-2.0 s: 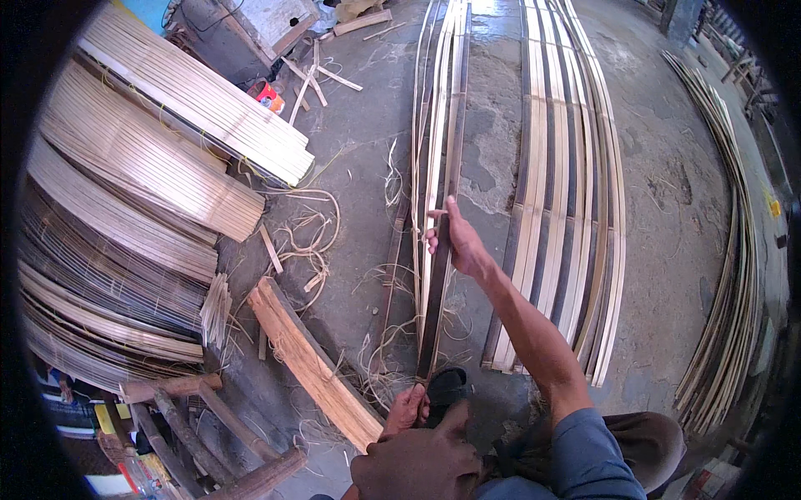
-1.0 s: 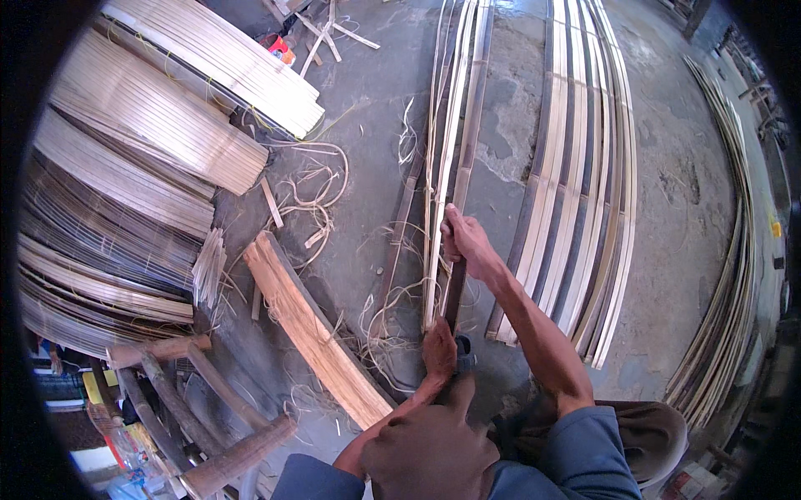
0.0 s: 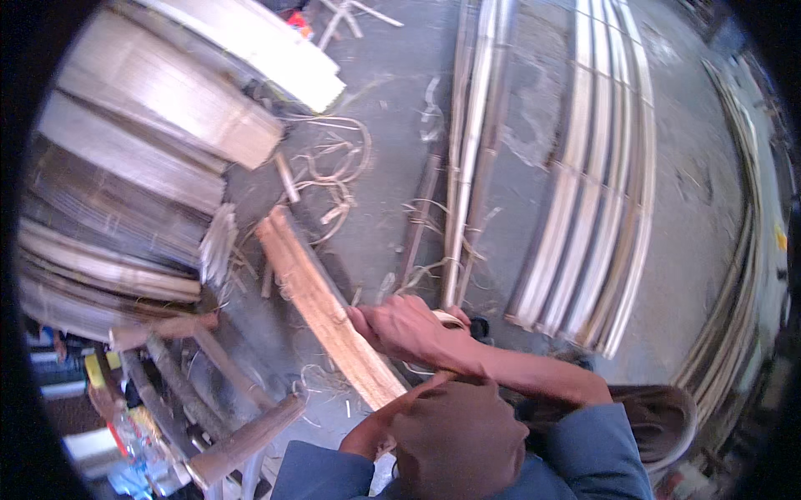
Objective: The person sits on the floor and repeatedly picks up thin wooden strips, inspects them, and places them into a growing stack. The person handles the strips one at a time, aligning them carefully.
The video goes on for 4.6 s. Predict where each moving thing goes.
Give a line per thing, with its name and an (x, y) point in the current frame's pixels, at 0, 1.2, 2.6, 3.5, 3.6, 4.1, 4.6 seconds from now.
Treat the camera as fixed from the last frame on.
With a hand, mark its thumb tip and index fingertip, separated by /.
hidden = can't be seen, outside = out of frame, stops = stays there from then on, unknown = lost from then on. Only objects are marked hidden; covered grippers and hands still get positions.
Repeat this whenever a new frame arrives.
bundle of dark and pale bamboo strips: (453, 162) (449, 145) (597, 102) (717, 91) (733, 129) (725, 261) (728, 245)
left hand: (450, 318)/(466, 333) (433, 158)/(443, 188) (436, 322)/(449, 334) (728, 65)/(719, 76) (733, 84)/(711, 76) (621, 232)/(610, 228) (577, 264)/(574, 262)
right hand: (352, 311)/(380, 329) (410, 304)/(398, 311) (564, 103)/(542, 110) (559, 296)/(553, 285) (595, 291)/(587, 286) (653, 298)/(654, 293) (612, 308)/(615, 308)

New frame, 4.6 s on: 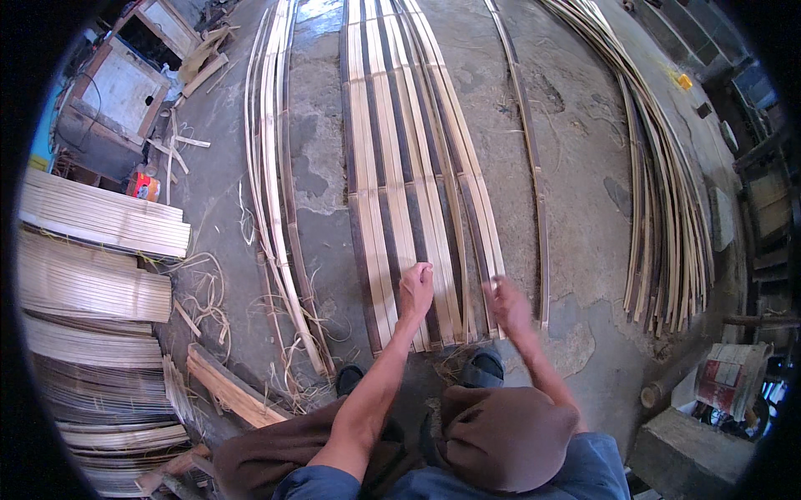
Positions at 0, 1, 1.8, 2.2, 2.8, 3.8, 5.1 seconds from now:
bundle of dark and pale bamboo strips: (536, 169) (536, 169) (536, 169) (536, 169) (536, 169) (555, 159) (525, 179)
thin brown bamboo slat: (449, 187) (453, 174) (454, 176) (457, 173) (464, 168) stops
left hand: (427, 268)/(428, 266) (445, 276)/(446, 276) (466, 297)/(470, 274) (465, 301)/(475, 275) (471, 297)/(476, 274) (487, 291)/(486, 270) (472, 287)/(473, 292)
right hand: (491, 285)/(499, 281) (481, 300)/(488, 283) (478, 297)/(483, 282) (475, 300)/(480, 280) (482, 303)/(490, 283) (543, 299)/(556, 282) (501, 219)/(496, 223)

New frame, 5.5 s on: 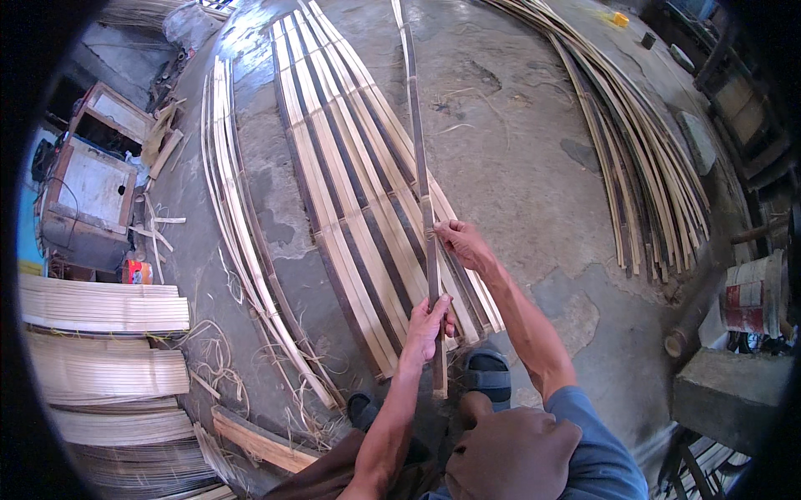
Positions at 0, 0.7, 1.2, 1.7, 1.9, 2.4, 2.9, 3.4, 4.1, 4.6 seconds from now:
bundle of dark and pale bamboo strips: (423, 181) (424, 178) (429, 180) (429, 177) (420, 181) (434, 181) (419, 179) (421, 187) (428, 174) (436, 141)
left hand: (443, 295)/(450, 301) (440, 292)/(444, 298) (444, 291)/(447, 297) (441, 288)/(446, 295) (439, 287)/(446, 293) (430, 284)/(447, 292) (433, 287)/(442, 297) (443, 288)/(447, 299) (455, 291)/(460, 305) (489, 262)/(493, 279)
right hand: (434, 226)/(435, 233) (444, 221)/(437, 232) (443, 218)/(444, 226) (471, 212)/(457, 218) (443, 218)/(437, 219) (450, 199)/(448, 217) (437, 225)/(443, 234) (454, 253)/(450, 232) (368, 266)/(365, 255) (494, 318)/(497, 301)

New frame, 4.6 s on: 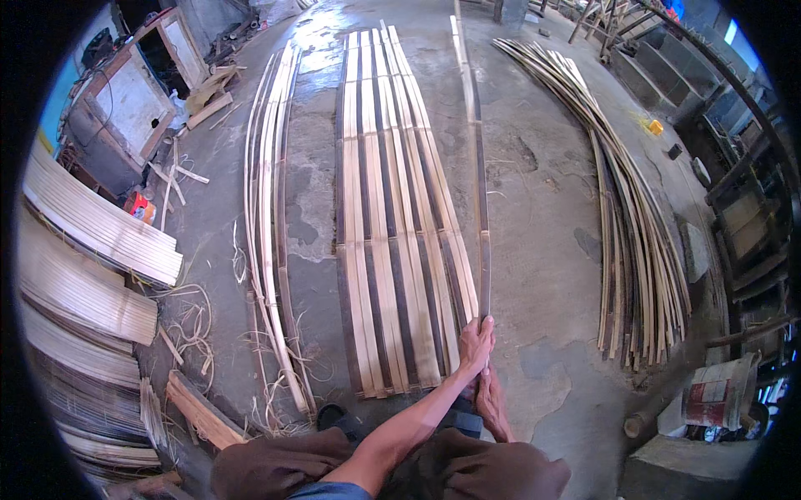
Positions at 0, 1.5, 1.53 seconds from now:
bundle of dark and pale bamboo strips: (482, 200) (468, 238) (468, 237)
left hand: (493, 317)/(491, 333) (479, 356)/(478, 328) (480, 356)/(478, 328)
right hand: (484, 367)/(488, 354) (493, 353)/(500, 337) (493, 353)/(500, 337)

